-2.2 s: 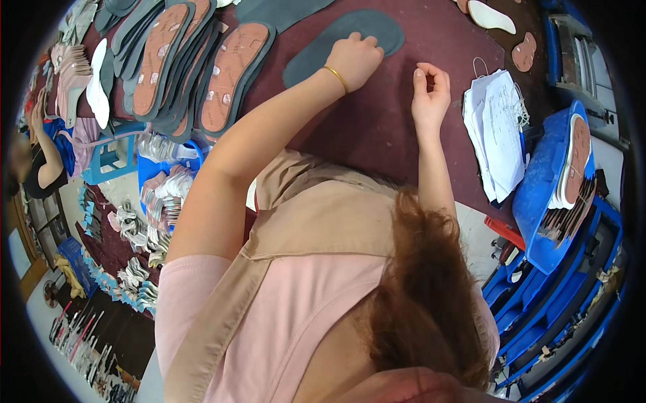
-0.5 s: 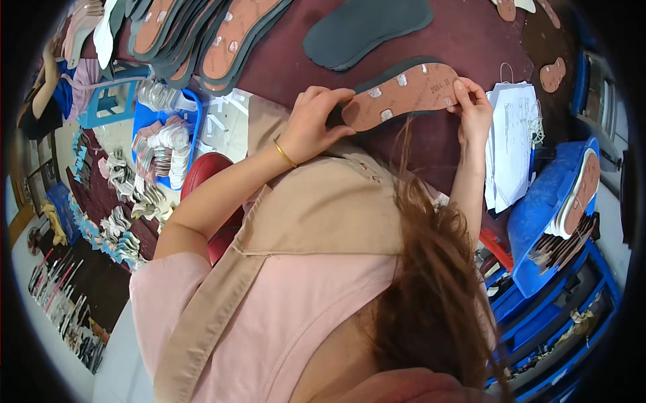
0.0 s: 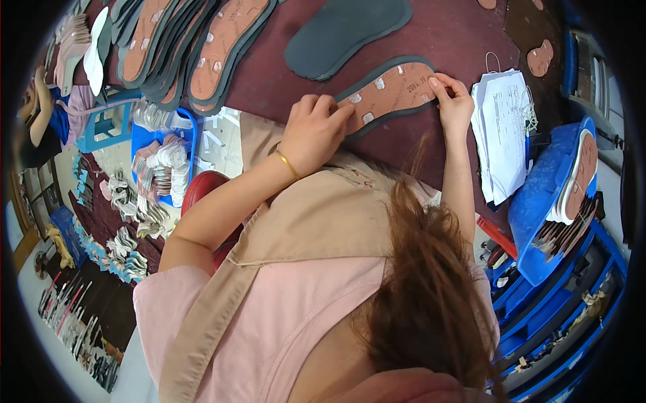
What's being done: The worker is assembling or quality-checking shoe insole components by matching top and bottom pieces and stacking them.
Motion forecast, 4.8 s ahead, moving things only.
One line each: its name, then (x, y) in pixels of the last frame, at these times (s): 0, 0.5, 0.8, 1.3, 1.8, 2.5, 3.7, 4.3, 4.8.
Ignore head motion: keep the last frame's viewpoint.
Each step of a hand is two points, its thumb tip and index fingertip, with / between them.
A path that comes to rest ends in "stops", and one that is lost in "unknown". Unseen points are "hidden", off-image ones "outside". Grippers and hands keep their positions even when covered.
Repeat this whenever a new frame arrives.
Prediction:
pink insole board: (387, 94) (389, 83) (335, 63) (225, 43) stops
dark gray insole cover: (378, 71) (385, 63) (353, 73) (239, 51) (239, 51) (239, 51) (239, 51) (239, 51) hidden
pink insole board: hidden hidden outside outside outside outside (394, 93) (371, 39) (211, 38)
dark gray insole cover: (345, 32) (345, 32) (345, 32) (332, 22) (347, 26) (382, 92) (384, 115) (377, 42) (229, 41)
left hand: (344, 137)/(353, 104) (379, 112)/(393, 82) (334, 57)/(348, 49) (376, 31)/(375, 25) outside (387, 145)/(397, 132) (346, 102)/(361, 76) (357, 57)/(364, 45) (383, 25)/(371, 14)
right hand: (431, 80)/(436, 76) (418, 52)/(432, 40) (372, 89)/(383, 62) (416, 48)/(414, 46) (358, 39)/(362, 26) outside/(499, 8) (438, 106)/(444, 106) (402, 90)/(416, 68) (421, 39)/(423, 36)

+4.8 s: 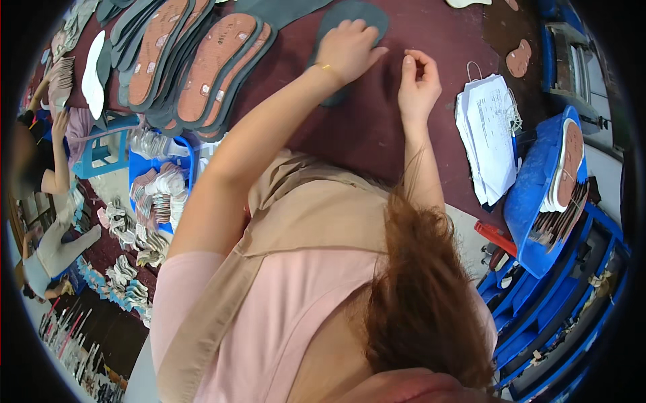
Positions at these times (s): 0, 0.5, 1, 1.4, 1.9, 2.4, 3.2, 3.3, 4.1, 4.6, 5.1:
pink insole board: hidden hidden hidden (507, 12) (381, 114) (378, 118) (241, 27) (219, 55) stops
dark gray insole cover: (348, 25) (315, 22) (364, 14) (402, 120) (382, 136) (384, 137) (266, 40) (238, 60) stops
dark gray insole cover: hidden hidden hidden (323, 40) (323, 40) (323, 40) (323, 40) (323, 40) (338, 19) (165, 9) (389, 113)
left hand: (374, 47)/(362, 38) (302, 7)/(301, 10) (346, 71)/(340, 57) (398, 127)/(419, 93) (334, 151)/(338, 119) (335, 150)/(341, 119) (264, 55)/(259, 34) (299, 31)/(290, 13) (357, 21)/(355, 22) (130, 42)/(134, 44) (381, 91)/(387, 62)
right hand: (409, 58)/(411, 55) (328, 56)/(337, 36) outside (510, 19)/(512, 17) (439, 103)/(435, 98) (423, 109)/(429, 102) (449, 75)/(449, 73) (426, 68)/(426, 66) (367, 34)/(369, 26) (349, 26)/(354, 17) outside

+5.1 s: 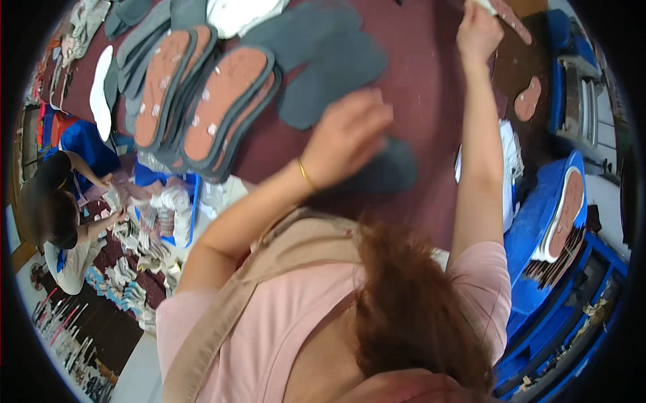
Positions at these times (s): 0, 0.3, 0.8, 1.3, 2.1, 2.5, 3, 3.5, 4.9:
pink insole board: (485, 6) (375, 124) (354, 165) (377, 161) (214, 99) stops
dark gray insole cover: (384, 169) (348, 168) (348, 168) (373, 188) (231, 105) stops
pink insole board: hidden hidden hidden hidden hidden hidden outside outside (391, 147)
dark gray insole cover: (328, 79) (328, 79) (328, 79) (328, 79) (315, 73) (334, 72) (336, 82) (400, 145) (389, 170)
creased dark gray insole cover: hidden hidden hidden hidden hidden (321, 111) (312, 92) stops
left hand: (377, 146)/(384, 119) (326, 143)/(321, 101) (308, 183)/(302, 146) (360, 182)/(369, 162) (362, 73)/(361, 67) (337, 42)/(340, 42) (356, 151)/(356, 132) (381, 163)/(386, 128) (371, 166)/(386, 145)
right hand: (462, 5)/(466, 5) (470, 113)/(457, 107) (413, 155)/(415, 153) (403, 154)/(413, 144) (393, 116)/(397, 111) (352, 73)/(358, 60) (373, 26)/(375, 25) outside (411, 126)/(431, 109)

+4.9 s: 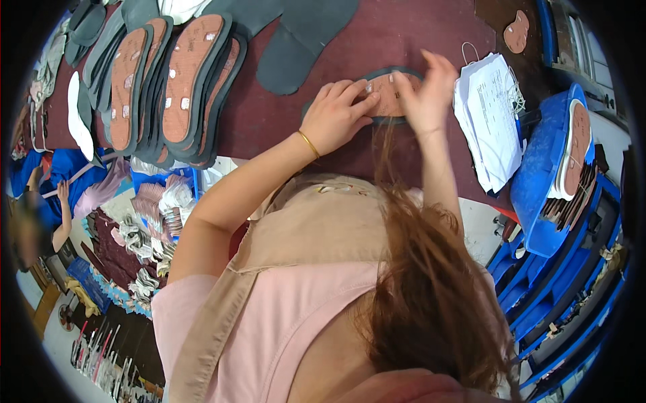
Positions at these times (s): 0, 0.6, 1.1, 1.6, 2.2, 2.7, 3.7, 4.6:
dark gray insole cover: (386, 120) (325, 86) (327, 77) (334, 103) (338, 111) (346, 113) (351, 107) (348, 108)
left hand: (366, 118)/(379, 94) (301, 83)/(335, 76) (290, 84)/(330, 84) (302, 88)/(336, 90) (331, 116)/(336, 106) (336, 132)/(349, 108) (334, 135)/(347, 122) (339, 130)/(348, 121)
right hand: (402, 72)/(420, 52) (346, 98)/(342, 57) (305, 181)/(297, 131) (360, 67)/(380, 31) (354, 78)/(374, 37) (367, 72)/(386, 35) (378, 65)/(399, 34) (377, 68)/(397, 38)

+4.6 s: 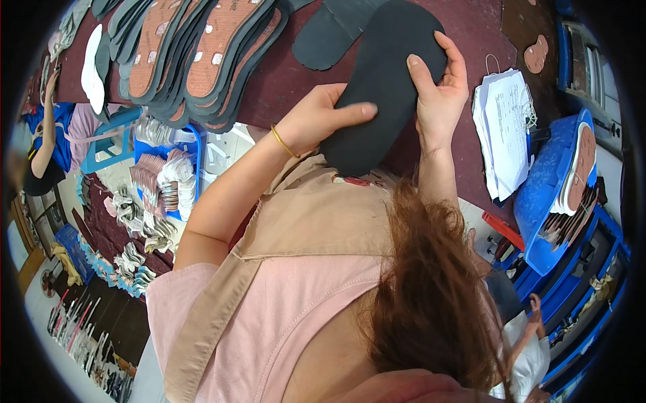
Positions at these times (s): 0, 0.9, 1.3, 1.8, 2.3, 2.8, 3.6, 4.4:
dark gray insole cover: (384, 88) (178, 109) (217, 44) stops
creased dark gray insole cover: (330, 32) (344, 19) (355, 27) (413, 10) stops
dark gray insole cover: hidden hidden outside outside outside (501, 24) (413, 78) (398, 70)
left hand: (371, 108)/(378, 104) (265, 43)/(262, 33) outside outside outside (495, 39)/(497, 19) (447, 67)/(445, 57) outside
right hand: (413, 57)/(435, 35) (379, 22)/(381, 19) (385, 8)/outside outside outside (523, 29)/(530, 21) (467, 61)/(462, 53) (484, 74)/(480, 76)

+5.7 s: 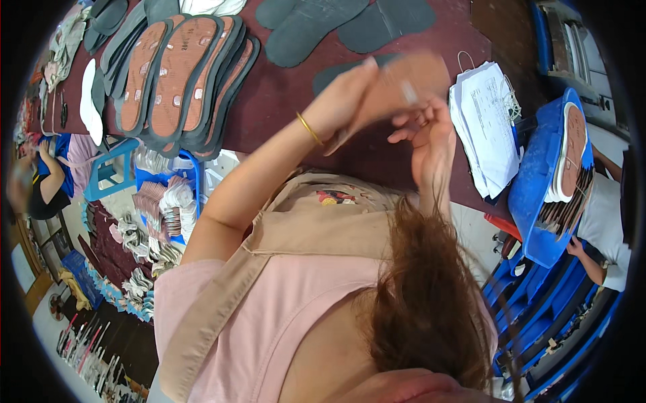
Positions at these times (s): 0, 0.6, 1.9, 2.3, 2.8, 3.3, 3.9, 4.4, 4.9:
creased dark gray insole cover: (387, 22) (387, 22) (387, 22) (388, 23) (396, 23) (403, 17) stops
dark gray insole cover: (338, 77) (338, 77) (363, 87) (214, 47) (200, 70) stops
pink insole board: (394, 91) (379, 79) hidden (190, 36) (183, 64) stops
dark gray insole cover: (311, 26) (311, 26) (311, 26) (311, 26) (320, 1) (361, 3) (299, 43) (331, 84) (384, 90)
dark gray insole cover: hidden hidden hidden hidden hidden hidden (358, 49) (386, 54) (386, 54)
pink insole board: hidden hidden hidden hidden hidden hidden hidden outside (430, 14)
left hand: (369, 73)/(372, 84) (331, 104)/(324, 66) (354, 79)/(381, 76) (213, 49)/(203, 31) (348, 20)/(347, 19) (343, 14)/(344, 11) (269, 38)/(275, 38) (342, 138)/(342, 122) (360, 81)/(364, 68)
right hand: (421, 117)/(406, 113) (438, 85)/(437, 82) (372, 113)/(368, 85) (412, 32)/(416, 25) (416, 21)/(422, 16) (353, 13)/(354, 17) (381, 60)/(381, 58) (469, 47)/(476, 57) outside

